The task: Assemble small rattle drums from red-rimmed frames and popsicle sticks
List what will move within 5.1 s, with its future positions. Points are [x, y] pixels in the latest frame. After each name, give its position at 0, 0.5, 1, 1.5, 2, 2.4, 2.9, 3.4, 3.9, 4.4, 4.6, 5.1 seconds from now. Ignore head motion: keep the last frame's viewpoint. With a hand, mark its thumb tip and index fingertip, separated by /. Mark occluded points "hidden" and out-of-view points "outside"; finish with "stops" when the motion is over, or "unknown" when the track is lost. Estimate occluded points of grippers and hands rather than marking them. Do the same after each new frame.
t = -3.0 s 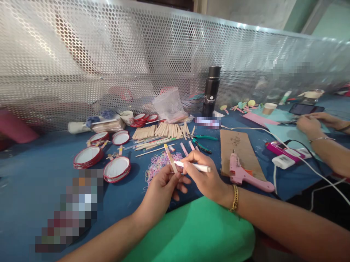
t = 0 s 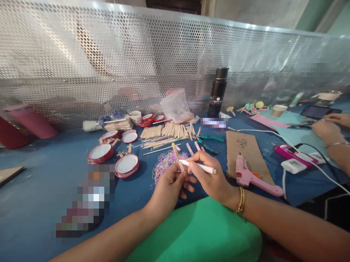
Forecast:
yellow-tipped popsicle stick: [178, 158] [178, 159] [178, 159] [178, 159] [178, 158] [178, 158] [181, 158] [185, 158] [186, 159] stops
white marker pen: [199, 167] [200, 166] [200, 165] [199, 167] [198, 166] [201, 161] [199, 160] [203, 160] [204, 161] stops
left hand: [193, 170]/[191, 172] [192, 170]/[190, 172] [192, 171]/[191, 172] [192, 170]/[191, 173] [193, 170]/[190, 173] [192, 169]/[190, 173] [193, 171]/[191, 177] [80, 184]/[95, 174] [53, 188]/[70, 185] [51, 187]/[67, 177] [76, 186]/[90, 175] [8, 202]/[40, 205]
right hand: [192, 163]/[190, 167] [193, 162]/[191, 168] [192, 162]/[191, 167] [192, 163]/[191, 168] [191, 163]/[189, 167] [192, 159]/[187, 156] [188, 165]/[189, 159] [189, 164]/[192, 158] stops

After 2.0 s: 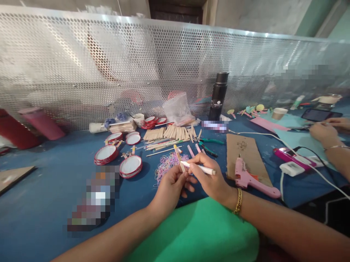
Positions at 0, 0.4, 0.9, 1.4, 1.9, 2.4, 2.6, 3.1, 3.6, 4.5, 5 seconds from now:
yellow-tipped popsicle stick: [179, 159] [179, 159] [183, 159] [186, 159] [187, 160] stops
white marker pen: [199, 167] [202, 163] [200, 162] [203, 161] [204, 163] stops
left hand: [193, 171]/[191, 174] [192, 170]/[191, 174] [194, 172]/[192, 178] [89, 182]/[102, 173] [65, 186]/[80, 183] [64, 185]/[77, 176] [85, 185]/[97, 174] [29, 197]/[55, 201] [48, 214]/[73, 204] [53, 221]/[78, 201] [39, 246]/[69, 231]
right hand: [192, 164]/[190, 168] [193, 160]/[189, 158] [189, 166]/[190, 161] [190, 165]/[193, 160] [191, 166]/[193, 160] stops

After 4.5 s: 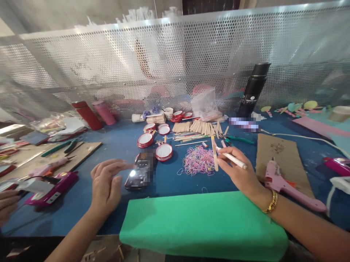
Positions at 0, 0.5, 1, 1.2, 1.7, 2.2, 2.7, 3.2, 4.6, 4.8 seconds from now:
yellow-tipped popsicle stick: [214, 153] [214, 153] [213, 152] [213, 152] [209, 150] [204, 151] stops
white marker pen: [233, 158] [232, 158] [230, 157] [229, 156] [228, 155] [228, 157] [224, 158] [226, 157] [226, 157] [224, 159]
left hand: [122, 175]/[133, 167] [117, 188]/[129, 185] [145, 159]/[148, 147] [195, 166]/[195, 166] [220, 163]/[217, 168] [217, 162]/[214, 165] stops

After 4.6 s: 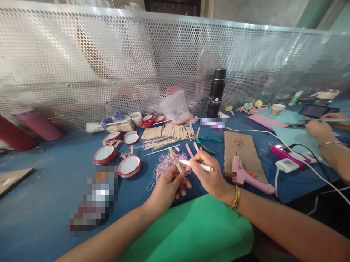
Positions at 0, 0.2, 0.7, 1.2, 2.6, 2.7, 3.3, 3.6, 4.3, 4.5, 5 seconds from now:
white marker pen: [196, 165] [194, 167] [194, 167] [196, 166] [191, 164] [190, 166] [192, 137] [186, 137] [188, 162] [190, 160] [187, 163]
left hand: [190, 170]/[188, 173] [190, 170]/[187, 174] [190, 170]/[187, 175] [189, 170]/[186, 175] [186, 168]/[185, 173] stops
right hand: [191, 163]/[191, 169] [190, 164]/[190, 169] [190, 164]/[190, 169] [191, 164]/[191, 170] [185, 167]/[176, 165] [183, 171]/[174, 169] [189, 133]/[180, 138] [190, 127]/[175, 137] [184, 160]/[184, 165] stops

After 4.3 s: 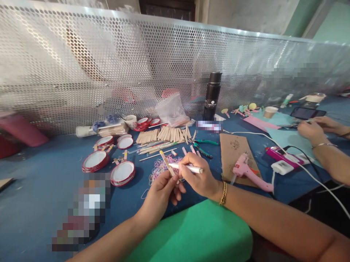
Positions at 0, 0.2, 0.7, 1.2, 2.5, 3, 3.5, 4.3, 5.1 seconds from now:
right hand: [181, 166]/[182, 171] [182, 164]/[183, 170] [181, 166]/[182, 172] [181, 167]/[182, 173] [182, 166]/[183, 172] [179, 168]/[175, 165] [181, 168]/[177, 166] [184, 165]/[185, 169] [182, 166]/[184, 170]

